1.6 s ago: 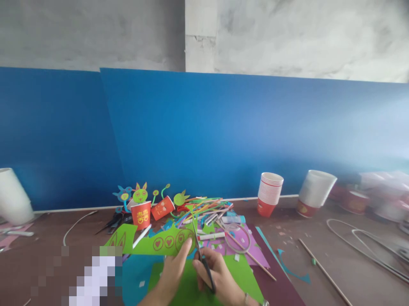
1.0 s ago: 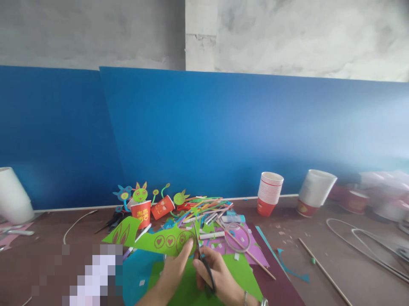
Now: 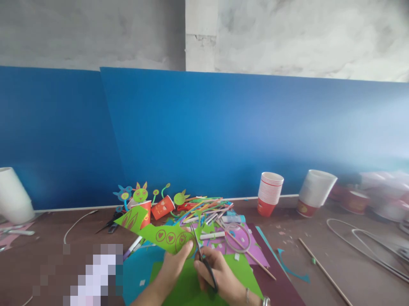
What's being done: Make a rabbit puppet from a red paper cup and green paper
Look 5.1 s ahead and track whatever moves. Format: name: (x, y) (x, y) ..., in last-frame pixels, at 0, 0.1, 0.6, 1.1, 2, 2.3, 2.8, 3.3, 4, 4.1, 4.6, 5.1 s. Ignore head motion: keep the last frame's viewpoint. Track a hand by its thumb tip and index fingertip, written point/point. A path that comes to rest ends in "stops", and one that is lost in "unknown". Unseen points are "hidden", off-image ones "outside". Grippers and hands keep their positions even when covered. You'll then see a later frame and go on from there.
black-handled scissors: (201, 256) (201, 256) (201, 256) (202, 256) (203, 255) (203, 255) (204, 254) (214, 242) (205, 251) stops
green paper strip with red drawings: (157, 234) (157, 233) (158, 231) (161, 229) (164, 225) (165, 225) (166, 223) (192, 212) (182, 209) stops
left hand: (195, 240)/(193, 233) (194, 240)/(192, 233) (195, 239)/(192, 233) (193, 241)/(191, 235) (192, 244)/(194, 235) (194, 246)/(196, 237) (193, 246)/(196, 236) (202, 247)/(202, 235) (195, 237)/(195, 238) stops
right hand: (192, 266)/(195, 265) (192, 266)/(195, 265) (193, 265)/(195, 266) (194, 265)/(196, 265) (195, 265)/(199, 266) (196, 266)/(199, 266) (196, 264)/(200, 262) (205, 240)/(207, 246) (196, 258)/(198, 258) (195, 259)/(198, 257) stops

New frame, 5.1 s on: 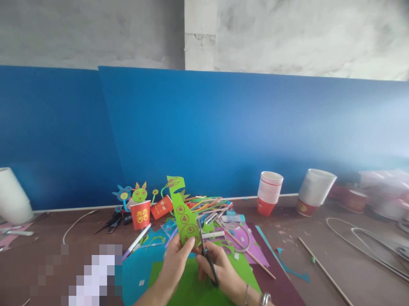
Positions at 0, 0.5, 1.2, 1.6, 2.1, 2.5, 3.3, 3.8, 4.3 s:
green paper strip with red drawings: (180, 209) (180, 209) (181, 208) (187, 209) (188, 209) stops

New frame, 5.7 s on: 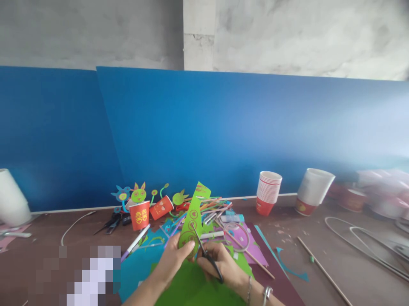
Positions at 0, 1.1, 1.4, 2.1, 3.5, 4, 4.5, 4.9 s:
green paper strip with red drawings: (194, 212) (198, 214) (198, 214) (203, 216) (212, 220) (215, 222) (216, 225) (218, 228)

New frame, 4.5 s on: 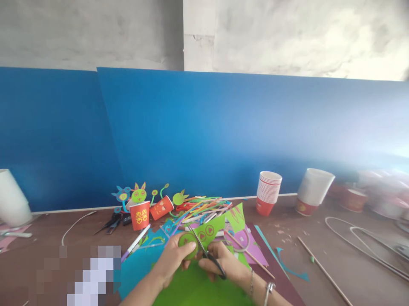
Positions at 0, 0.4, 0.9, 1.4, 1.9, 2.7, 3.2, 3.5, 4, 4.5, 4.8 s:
green paper strip with red drawings: (217, 225) (219, 228) (220, 231) (223, 234) (222, 236) (228, 241) stops
right hand: (196, 266)/(199, 266) (197, 265)/(198, 265) (196, 264)/(204, 271) (197, 263)/(207, 274) (191, 258)/(202, 263) (194, 263)/(197, 261) (196, 262)/(199, 260) stops

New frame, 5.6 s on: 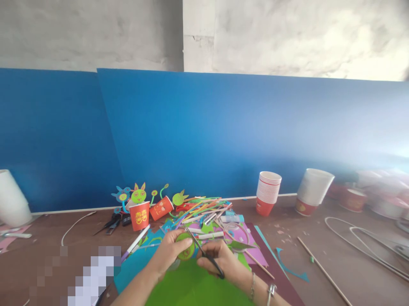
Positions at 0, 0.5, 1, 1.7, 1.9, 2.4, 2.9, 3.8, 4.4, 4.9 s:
black-handled scissors: (203, 252) (203, 253) (204, 253) (204, 254) (204, 254) (204, 255) (204, 256) (215, 233) (219, 233) (221, 239)
green paper strip with red drawings: (228, 243) (228, 243) (228, 243) (228, 243) (228, 243) (228, 243) (228, 243) (228, 243) (210, 238) (202, 211)
round green paper face cutout: (185, 246) (184, 245) (183, 246) (182, 246) (181, 246) (182, 247) (181, 247) (182, 274) (184, 288) (184, 288)
right hand: (196, 265)/(199, 266) (196, 264)/(199, 267) (196, 266)/(199, 267) (197, 267)/(199, 267) (197, 265)/(199, 267) (196, 269)/(200, 269) (196, 268)/(200, 269) (207, 237)/(208, 239) (208, 237)/(211, 238) (210, 240)/(211, 236)

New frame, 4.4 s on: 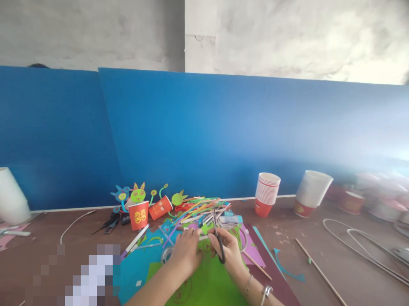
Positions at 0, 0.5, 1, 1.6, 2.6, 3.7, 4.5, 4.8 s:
black-handled scissors: (217, 233) (219, 239) (201, 252) (204, 246) (206, 244) stops
green paper strip with red drawings: (208, 238) (198, 211) (173, 204) (183, 212) (187, 213) (189, 213) stops
left hand: (198, 255)/(203, 232) (194, 230)/(193, 231) (184, 220)/(183, 219) (194, 228)/(193, 227) (195, 229)/(194, 228) (195, 228)/(193, 237) stops
right hand: (206, 237)/(209, 238) (208, 240)/(209, 236) (192, 259)/(194, 257) (195, 248)/(197, 252) (196, 246)/(199, 253) (197, 248)/(200, 236) stops

